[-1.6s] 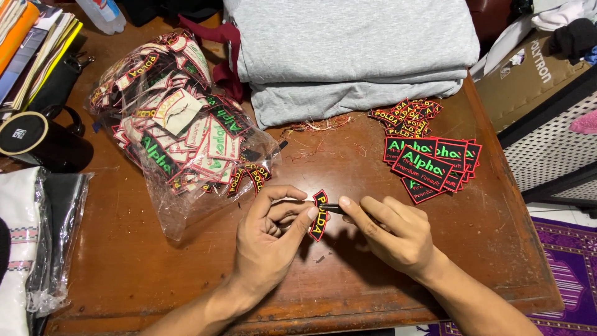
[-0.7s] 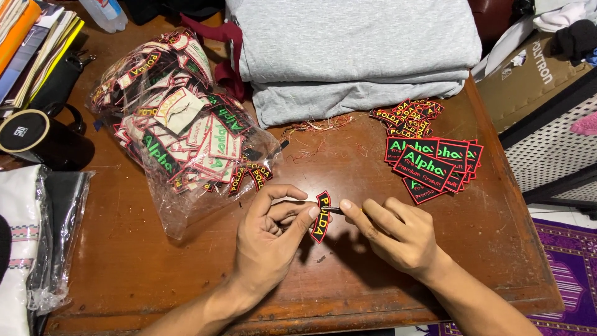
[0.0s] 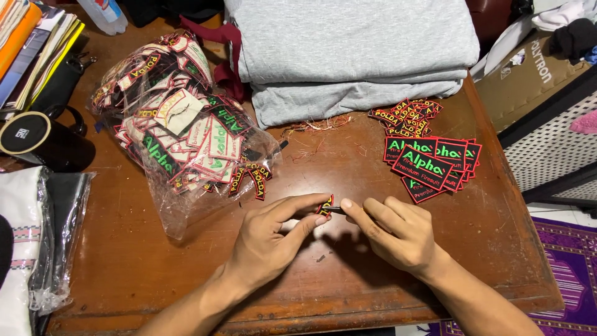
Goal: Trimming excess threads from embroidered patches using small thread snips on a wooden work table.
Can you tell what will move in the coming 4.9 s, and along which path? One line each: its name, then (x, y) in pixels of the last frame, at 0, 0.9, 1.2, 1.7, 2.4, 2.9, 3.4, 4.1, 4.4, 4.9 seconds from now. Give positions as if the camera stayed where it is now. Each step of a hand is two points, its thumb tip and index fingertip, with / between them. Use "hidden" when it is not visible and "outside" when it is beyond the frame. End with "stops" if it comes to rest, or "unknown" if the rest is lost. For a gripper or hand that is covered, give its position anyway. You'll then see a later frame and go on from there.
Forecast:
curved black POLDA patch with red border: (326, 208) (324, 210) (322, 211) (324, 214) (327, 218) (327, 220) (327, 221) (327, 222) (327, 213) (331, 219)
yellow-handled thread snips: (351, 212) (362, 216) (359, 209) (355, 212) (351, 217) (349, 220) (349, 220) (349, 220) (367, 202) (354, 217)
left hand: (319, 219)/(327, 198) (310, 217)/(322, 207) (313, 215)/(319, 207) (313, 217)/(322, 209) (321, 223)/(304, 211) (321, 225)/(306, 215) (323, 226)/(304, 217) (322, 227)/(305, 219) (326, 222)/(319, 207) (321, 222)/(321, 215)
right hand: (360, 217)/(348, 203) (365, 228)/(357, 191) (356, 223)/(358, 190) (351, 224)/(347, 192) (346, 229)/(344, 200) (346, 233)/(341, 205) (346, 231)/(340, 207) (348, 230)/(342, 210) (364, 214)/(364, 188) (351, 230)/(346, 203)

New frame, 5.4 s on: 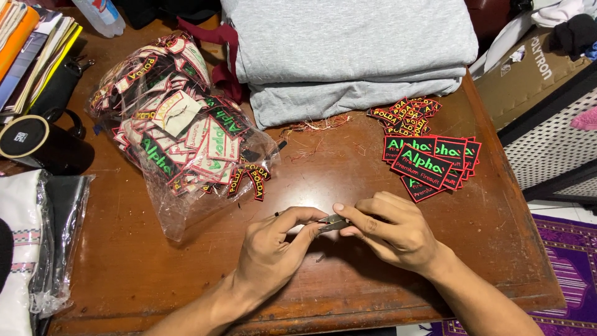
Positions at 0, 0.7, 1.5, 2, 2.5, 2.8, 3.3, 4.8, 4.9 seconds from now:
curved black POLDA patch with red border: (325, 220) (324, 221) (329, 216) (329, 231) (329, 235) (329, 240) stops
yellow-handled thread snips: (348, 221) (347, 221) (358, 207) (350, 219) stops
left hand: (320, 226)/(322, 217) (319, 226)/(321, 216) (322, 218)/(326, 211) (327, 226)/(328, 224) (328, 229)/(330, 227) (329, 233)/(332, 230) stops
right hand: (345, 233)/(338, 208) (345, 232)/(338, 209) (357, 220)/(349, 193) (351, 230)/(341, 207) (357, 220)/(345, 211) (355, 222)/(343, 216) stops

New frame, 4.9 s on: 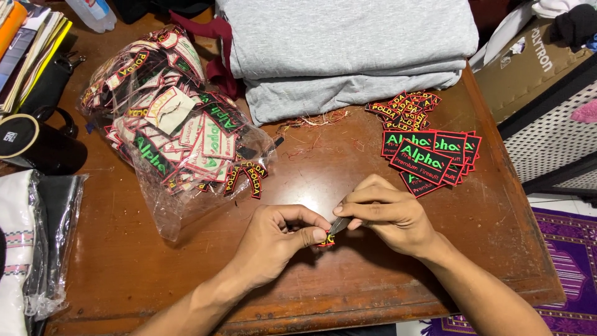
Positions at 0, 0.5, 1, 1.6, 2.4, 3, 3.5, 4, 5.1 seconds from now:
curved black POLDA patch with red border: (326, 240) (328, 243) (328, 243) (328, 230) (333, 219) (335, 214) (330, 221) (337, 219) (330, 229)
yellow-handled thread snips: (347, 218) (346, 223) (347, 223) (357, 201) (357, 208) (365, 193) (360, 200) (372, 205) (367, 206)
left hand: (328, 234)/(329, 231) (328, 235)/(331, 233) (329, 236)/(331, 234) (326, 226)/(328, 224) (325, 223)/(313, 204) (327, 224)/(311, 205) (324, 223)/(310, 207) (330, 227)/(317, 210) (335, 223)/(326, 210)
right hand: (352, 220)/(340, 216) (348, 227)/(338, 219) (349, 226)/(338, 221) (359, 209)/(350, 190) (331, 222)/(341, 219) (341, 206)/(343, 200) (337, 210)/(339, 216) (338, 210)/(342, 216) (337, 211)/(337, 223)

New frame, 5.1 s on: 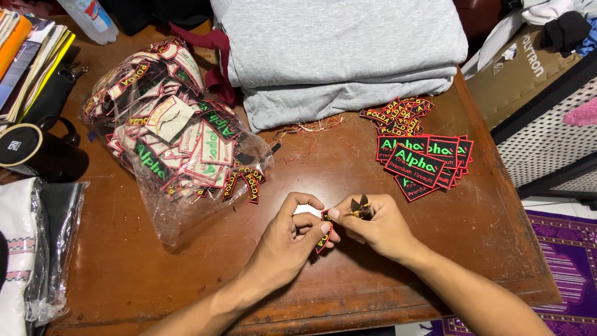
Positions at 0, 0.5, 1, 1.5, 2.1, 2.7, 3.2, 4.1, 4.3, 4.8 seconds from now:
curved black POLDA patch with red border: (325, 231) (328, 228) (331, 229) (338, 220) (328, 233) (334, 219) (326, 219) (321, 223) stops
yellow-handled thread snips: (361, 209) (364, 207) (365, 207) (375, 201) (370, 202) (366, 199) (358, 197) (361, 204) (359, 204) (357, 204)
left hand: (330, 225)/(321, 213) (319, 220)/(320, 213) (332, 234)/(329, 209) (314, 230)/(325, 210) (332, 230)/(323, 211) (331, 232)/(323, 206) (324, 226)/(326, 211) (318, 224)/(318, 217) stops
right hand: (332, 214)/(332, 226) (335, 211)/(335, 221) (336, 212)/(335, 221) (344, 204)/(344, 211) (342, 207)/(339, 213) (338, 206)/(341, 217) (339, 203)/(331, 201) (350, 217)/(349, 195) (349, 216)/(346, 196) (349, 215)/(344, 196)

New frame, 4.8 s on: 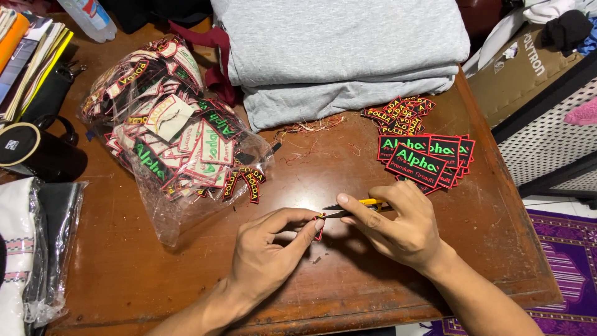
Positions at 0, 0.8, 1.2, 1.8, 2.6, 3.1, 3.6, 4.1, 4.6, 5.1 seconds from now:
yellow-handled thread snips: (358, 206) (362, 206) (357, 209) (352, 212) (351, 212) (354, 211) (351, 213) (351, 212) (348, 213) (353, 204)
right hand: (351, 217)/(345, 199) (362, 206)/(355, 187) (344, 222)/(344, 189) (345, 220)/(340, 195) (358, 210)/(340, 202) (344, 221)/(344, 195) (350, 216)/(341, 198) (350, 213)/(341, 198) (338, 223)/(337, 195) (347, 215)/(343, 186)

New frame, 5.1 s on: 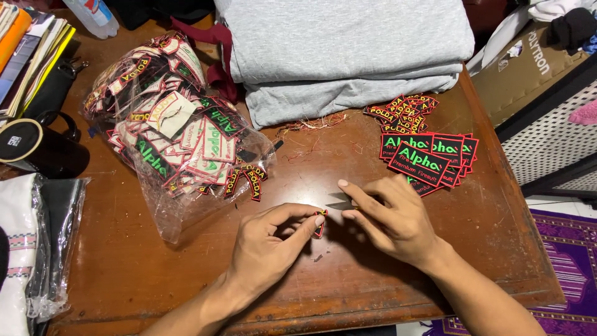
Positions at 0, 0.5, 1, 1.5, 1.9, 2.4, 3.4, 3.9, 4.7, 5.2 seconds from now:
left hand: (320, 224)/(320, 214) (320, 224)/(317, 216) (321, 226)/(319, 216) (321, 227)/(321, 217) (321, 226)/(320, 218) (321, 228)/(321, 218) (321, 225)/(318, 217) (322, 226)/(320, 218) (317, 222)/(322, 200) (325, 227)/(325, 203)
right hand: (349, 213)/(346, 184) (346, 213)/(343, 192) (352, 218)/(341, 199) (351, 217)/(340, 199) (351, 216)/(340, 200) (352, 219)/(340, 199) (351, 215)/(344, 193) (363, 205)/(342, 196) (354, 205)/(353, 180) (350, 211)/(346, 183)

